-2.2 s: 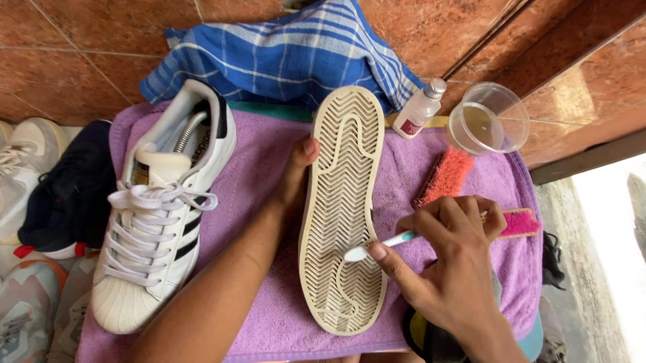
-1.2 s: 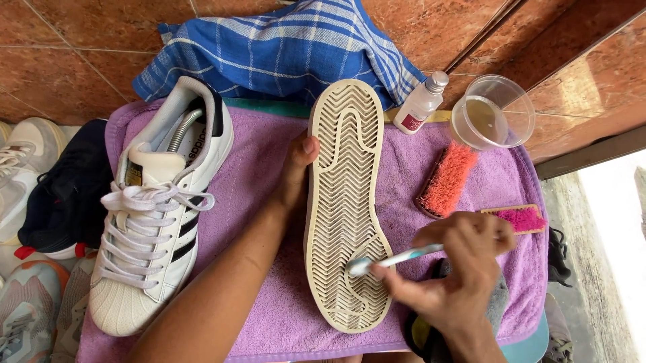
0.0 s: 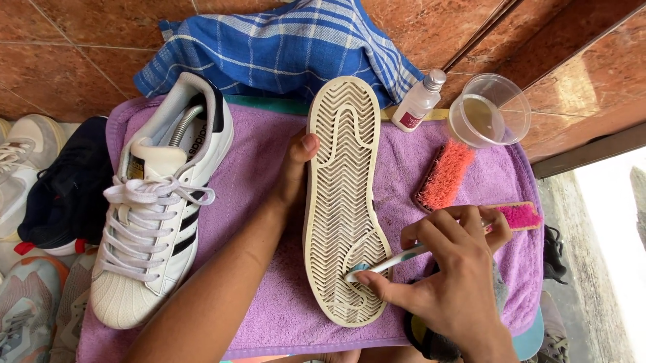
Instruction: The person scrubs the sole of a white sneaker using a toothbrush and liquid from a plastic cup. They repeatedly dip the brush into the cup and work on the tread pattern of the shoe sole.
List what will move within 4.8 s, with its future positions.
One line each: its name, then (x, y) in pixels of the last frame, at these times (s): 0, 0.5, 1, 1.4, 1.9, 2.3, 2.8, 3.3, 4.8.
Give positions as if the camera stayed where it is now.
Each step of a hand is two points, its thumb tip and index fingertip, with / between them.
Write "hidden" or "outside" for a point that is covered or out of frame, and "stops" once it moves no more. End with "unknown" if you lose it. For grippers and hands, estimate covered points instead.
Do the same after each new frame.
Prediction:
white and teal toothbrush: (412, 253) (438, 242) (417, 253) (418, 251) (438, 251) (436, 256) (442, 260) (441, 250) (427, 248)
right hand: (357, 280)/(404, 253) (383, 265)/(428, 241) (359, 284)/(406, 253) (361, 282)/(412, 255) (383, 275)/(435, 254) (384, 279)/(433, 258) (390, 285)/(438, 262) (385, 277)/(438, 256) (374, 272)/(425, 250)

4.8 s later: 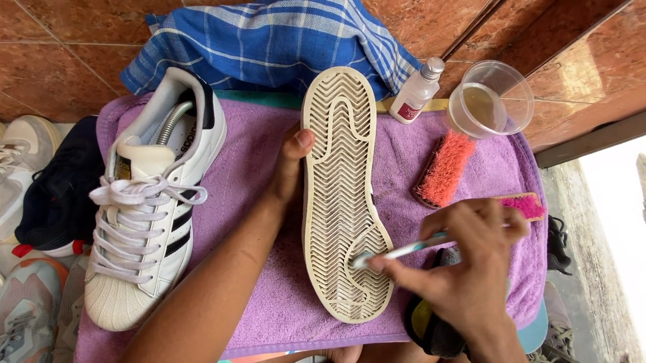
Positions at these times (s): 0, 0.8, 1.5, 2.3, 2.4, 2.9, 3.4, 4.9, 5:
white and teal toothbrush: (424, 243) (423, 230) (419, 228) (424, 228) (425, 225) (434, 235) (451, 241) (432, 238) (439, 232)
right hand: (371, 269)/(423, 245) (368, 252)/(415, 229) (366, 262)/(407, 224) (366, 259)/(410, 229) (371, 257)/(410, 225) (380, 264)/(425, 239) (397, 258)/(446, 245) (386, 268)/(419, 242) (387, 254)/(430, 234)

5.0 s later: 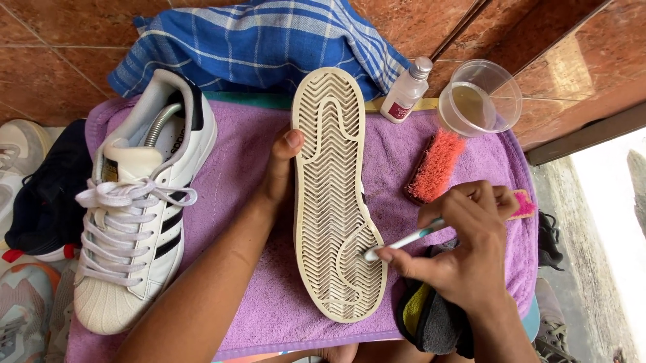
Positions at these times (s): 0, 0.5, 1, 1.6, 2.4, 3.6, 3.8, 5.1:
white and teal toothbrush: (428, 230) (424, 222) (432, 232) (426, 257) (431, 261) (425, 271) (422, 265) (430, 265)
right hand: (377, 253)/(420, 232) (372, 249)/(413, 226) (379, 261)/(423, 236) (379, 288)/(425, 260) (385, 291)/(425, 265) (371, 292)/(420, 277) (364, 282)/(417, 264) (368, 277)/(420, 264)

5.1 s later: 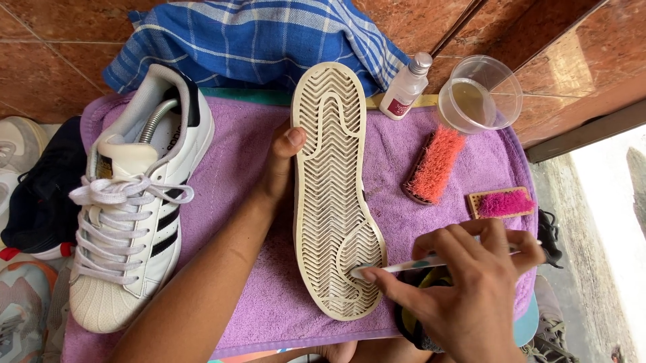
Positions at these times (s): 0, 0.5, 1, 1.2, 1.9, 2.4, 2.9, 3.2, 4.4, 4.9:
white and teal toothbrush: (429, 262) (414, 265) (424, 258) (414, 265) (430, 261) (421, 271) (452, 244) (520, 145) (506, 136) (508, 174)
right hand: (367, 274)/(419, 261) (358, 284)/(404, 266) (370, 277)/(412, 257) (356, 283)/(403, 265) (373, 273)/(420, 259) (367, 292)/(410, 277) (419, 255)/(438, 244) (528, 155)/(530, 146) (510, 145)/(510, 140) (510, 181)/(517, 179)

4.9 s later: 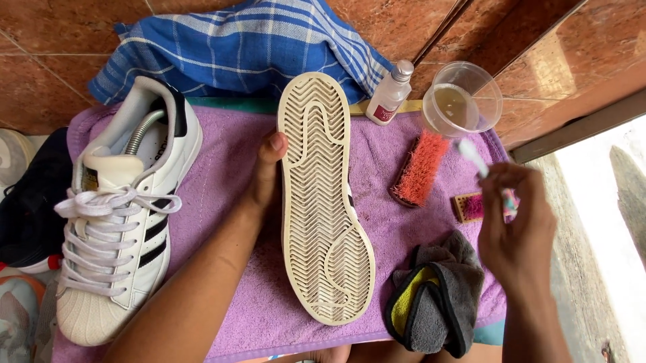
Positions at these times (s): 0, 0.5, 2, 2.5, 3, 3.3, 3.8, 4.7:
white and teal toothbrush: (490, 176) (405, 280) (425, 273) (409, 271) (420, 278) (419, 280) (429, 273) (412, 270)
right hand: (491, 183)/(497, 182) (355, 294)/(390, 287) (356, 287)/(399, 278) (346, 286)/(387, 276) (367, 299)/(401, 290) (365, 307)/(399, 291) (379, 302)/(417, 286) (362, 309)/(396, 280)

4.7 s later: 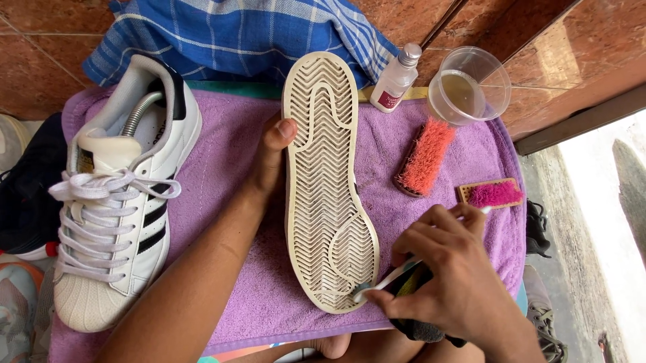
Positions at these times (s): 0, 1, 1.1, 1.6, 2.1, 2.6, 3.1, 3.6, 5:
white and teal toothbrush: (416, 259) (424, 260) (423, 261) (417, 265) (416, 268) (411, 263) (408, 271) (426, 269) (415, 239)
right hand: (365, 299)/(400, 269) (371, 299)/(407, 272) (370, 304)/(402, 274) (360, 299)/(401, 275) (362, 304)/(398, 279) (354, 294)/(390, 274) (351, 300)/(389, 282) (362, 287)/(406, 281) (354, 260)/(396, 246)

